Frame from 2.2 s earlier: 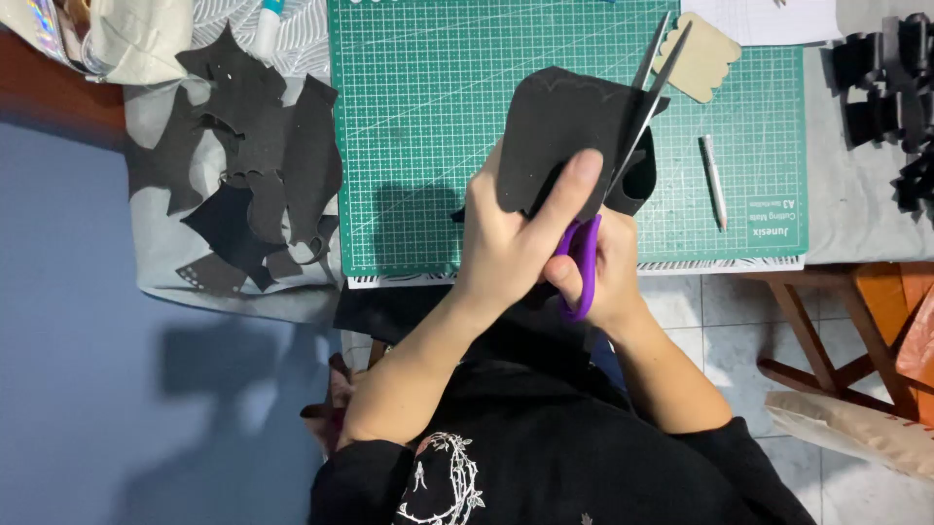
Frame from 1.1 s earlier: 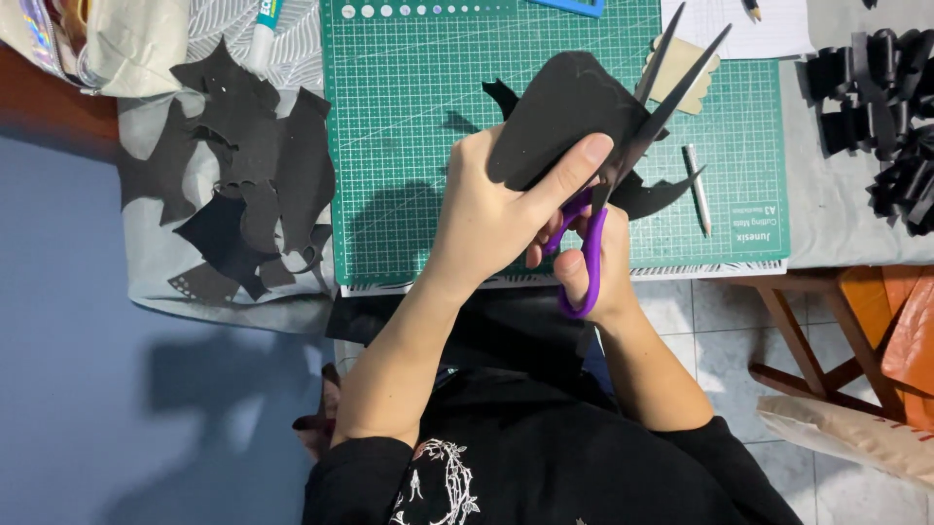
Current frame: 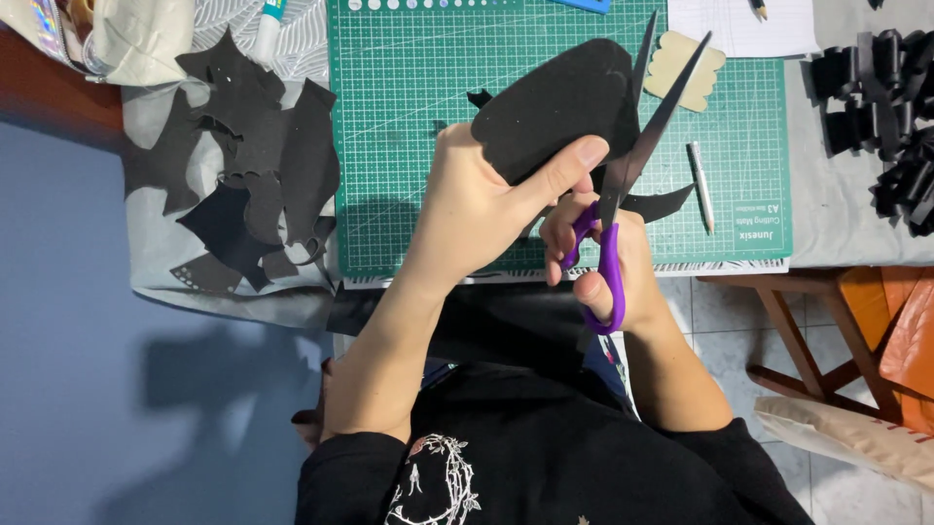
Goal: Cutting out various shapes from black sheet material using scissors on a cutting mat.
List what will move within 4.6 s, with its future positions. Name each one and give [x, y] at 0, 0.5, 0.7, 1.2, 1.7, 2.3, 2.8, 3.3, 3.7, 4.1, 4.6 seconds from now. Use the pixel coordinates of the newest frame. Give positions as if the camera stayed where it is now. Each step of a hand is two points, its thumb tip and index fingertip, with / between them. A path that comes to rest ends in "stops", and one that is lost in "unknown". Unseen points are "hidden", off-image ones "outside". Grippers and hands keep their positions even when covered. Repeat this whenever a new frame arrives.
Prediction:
purple-handled scissors: [610, 204] [616, 219] [621, 222] [622, 221] [646, 227] [666, 226] [618, 225] [592, 221] [591, 220] [598, 225] [614, 232]
large jagged black sheet: [591, 187] [580, 199] [581, 199] [576, 201] [577, 208] [581, 204] [509, 135] [635, 201] [642, 203] stops
small scalloped black piece: [555, 109] [550, 116] [548, 119] [545, 125] [552, 132] [556, 123] [568, 158] [563, 160] [563, 169] [558, 168] [555, 160]
left hand: [594, 156]/[585, 165] [583, 173]/[572, 166] [579, 177]/[567, 170] [569, 179]/[549, 181] [571, 186]/[536, 196] [561, 191]/[545, 191] [593, 201]/[571, 209] [598, 179]/[589, 140] [595, 186]/[588, 148] [589, 189]/[583, 158] [581, 186]/[577, 166]
right hand: [578, 281]/[564, 255] [587, 307]/[593, 282] [590, 321]/[605, 290] [606, 317]/[613, 274] [637, 328]/[665, 273] [664, 326]/[700, 274] [620, 320]/[580, 268] [572, 308]/[529, 198] [562, 305]/[543, 186] [572, 309]/[550, 262] [578, 324]/[589, 285]

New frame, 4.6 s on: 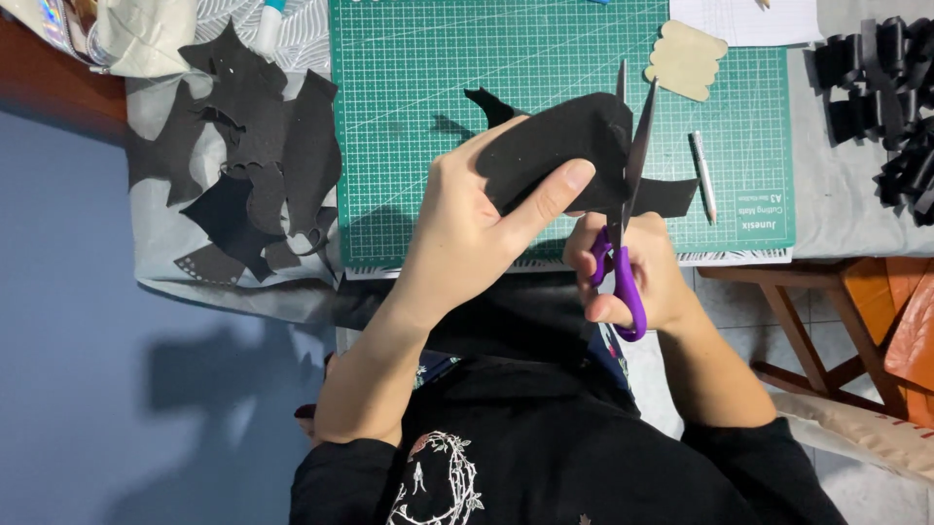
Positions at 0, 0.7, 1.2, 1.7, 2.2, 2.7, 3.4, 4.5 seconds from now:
purple-handled scissors: [617, 226] [638, 233] [662, 236] [622, 234] [590, 231] [591, 231] [626, 247] [639, 252]
large jagged black sheet: [649, 195] [632, 194] [610, 200] [517, 126] [519, 121] [521, 122] [533, 125] [545, 131]
small scalloped black piece: [558, 152] [544, 152] [551, 146] [561, 174] [567, 186] [553, 187] [537, 188] [539, 204]
left hand: [583, 178]/[580, 158] [560, 177]/[546, 174] [561, 179]/[536, 175] [587, 201]/[583, 184] [574, 172]/[574, 166] [564, 175]/[557, 171] [562, 185]/[551, 171] [562, 203]/[554, 187]
right hand: [581, 318]/[592, 280] [617, 334]/[648, 285] [657, 333]/[699, 291] [630, 325]/[605, 283] [572, 308]/[529, 244] [574, 312]/[563, 276] [617, 350]/[636, 305] [645, 347]/[672, 298]

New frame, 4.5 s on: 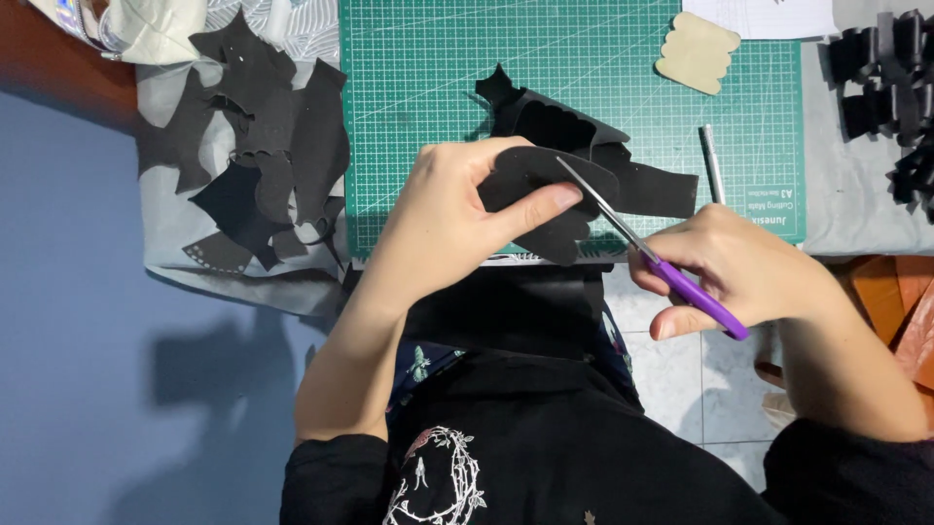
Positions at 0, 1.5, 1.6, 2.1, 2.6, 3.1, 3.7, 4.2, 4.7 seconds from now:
purple-handled scissors: [647, 252] [622, 165] [621, 165] [624, 175] [616, 223] [620, 238] [644, 238] [797, 87] [798, 60]
large jagged black sheet: [555, 128] [554, 126] [554, 126] [552, 125] [552, 125] [551, 122] [571, 124] [571, 124] [571, 92]
small scalloped black piece: [547, 201] [603, 220] [599, 220] [584, 220] [569, 222] [551, 219] [542, 214] [467, 247] [493, 273]
left hand: [571, 201]/[563, 185] [578, 198]/[569, 212] [577, 199]/[569, 209] [589, 187]/[582, 201] [584, 187]/[573, 200] [577, 187]/[561, 193] [567, 192]/[557, 179] [485, 225]/[472, 207] [476, 265]/[480, 258]
right hand: [651, 348]/[679, 299] [576, 318]/[553, 270] [579, 317]/[558, 275] [580, 323]/[567, 291] [596, 321]/[592, 299] [608, 332]/[621, 302] [639, 324]/[679, 299] [806, 155]/[821, 84] [602, 179]/[593, 154]

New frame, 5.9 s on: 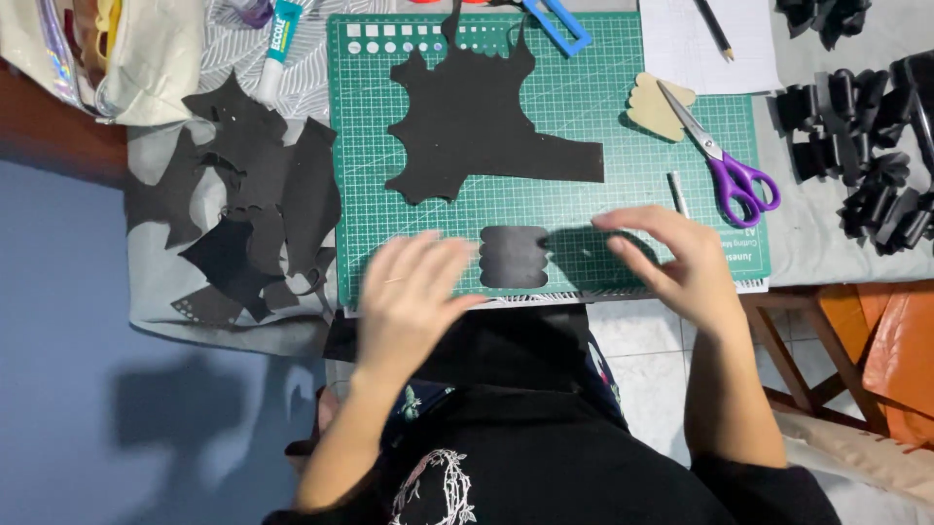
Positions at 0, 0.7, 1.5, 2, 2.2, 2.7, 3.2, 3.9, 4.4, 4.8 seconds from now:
twisted gray thread skein: hidden hidden hidden [502, 109] [503, 111] [465, 130] [405, 175] [515, 265] [507, 325] [446, 161]
left hand: [490, 292]/[474, 247] [507, 315]/[491, 257] outside [524, 2]/outside [521, 34]/[553, 9] [495, 67]/[516, 41] [442, 69]/[498, 76] [496, 202]/[491, 224] [457, 270]/[487, 265] [447, 135]/[477, 111]
right hand: [608, 241]/[599, 225] [570, 123]/[566, 92] unknown

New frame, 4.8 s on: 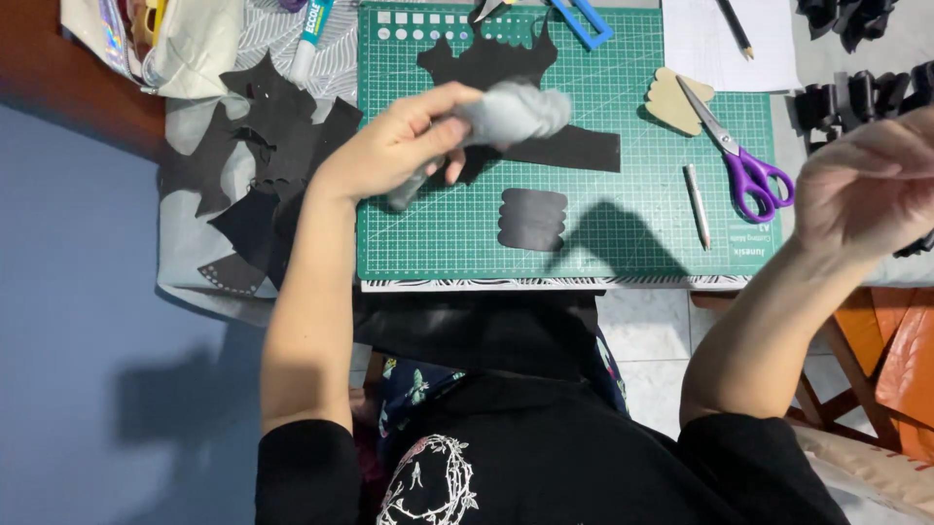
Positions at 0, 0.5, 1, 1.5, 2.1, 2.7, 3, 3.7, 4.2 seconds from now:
left hand: [468, 137]/[496, 117] [469, 123]/[467, 91] [533, 132]/[545, 50] [560, 133]/[563, 133] [434, 141]/[436, 147] [429, 211]/[430, 209] [510, 249]/[510, 250] [518, 257]/[515, 256] [513, 246]/[521, 252]
right hand: outside [818, 131]/[818, 130] [853, 168]/[862, 165] [705, 145]/[714, 137] [624, 175]/[629, 143] [639, 248]/[643, 234] [551, 257]/[550, 254] [548, 258]/[546, 253] [550, 251]/[547, 251]

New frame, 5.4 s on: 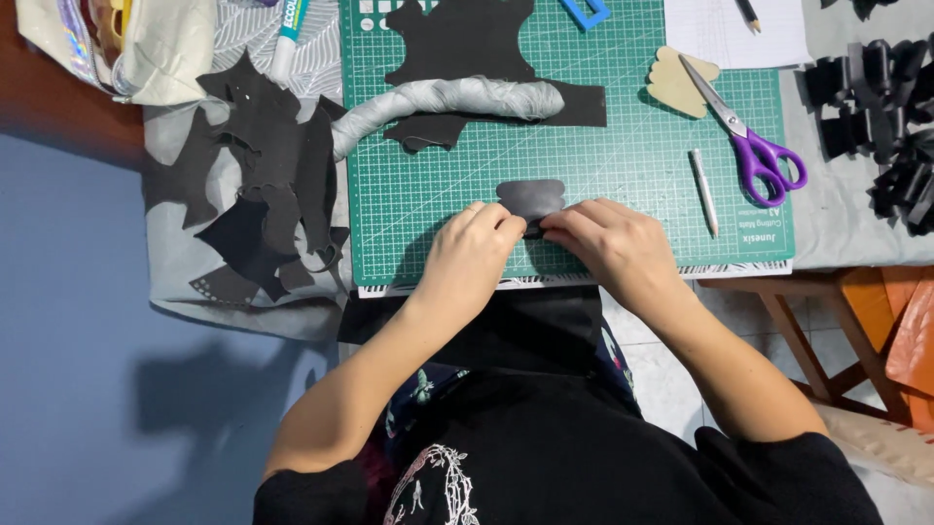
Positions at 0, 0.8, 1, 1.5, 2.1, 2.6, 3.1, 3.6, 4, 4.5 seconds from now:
small scalloped black piece: [531, 206] [533, 203] [534, 200] [536, 200] [537, 194] [538, 192] [539, 189] [538, 185] [539, 200] [537, 204]
left hand: [514, 232]/[518, 228] [518, 224]/[517, 217] [518, 214]/[516, 216] [516, 215]/[521, 216] [522, 212]/[519, 197] [524, 203]/[516, 196] [517, 189]/[518, 193] [518, 196]/[522, 175] [527, 227]/[519, 195] [504, 242]/[521, 223]
right hand: [555, 228]/[554, 223] [553, 226]/[555, 215] [554, 220]/[557, 213] [552, 213]/[557, 211] [559, 209]/[561, 197] [557, 202]/[560, 191] [556, 191]/[564, 191] [558, 196]/[557, 175] [561, 205]/[558, 176] [580, 227]/[564, 213]

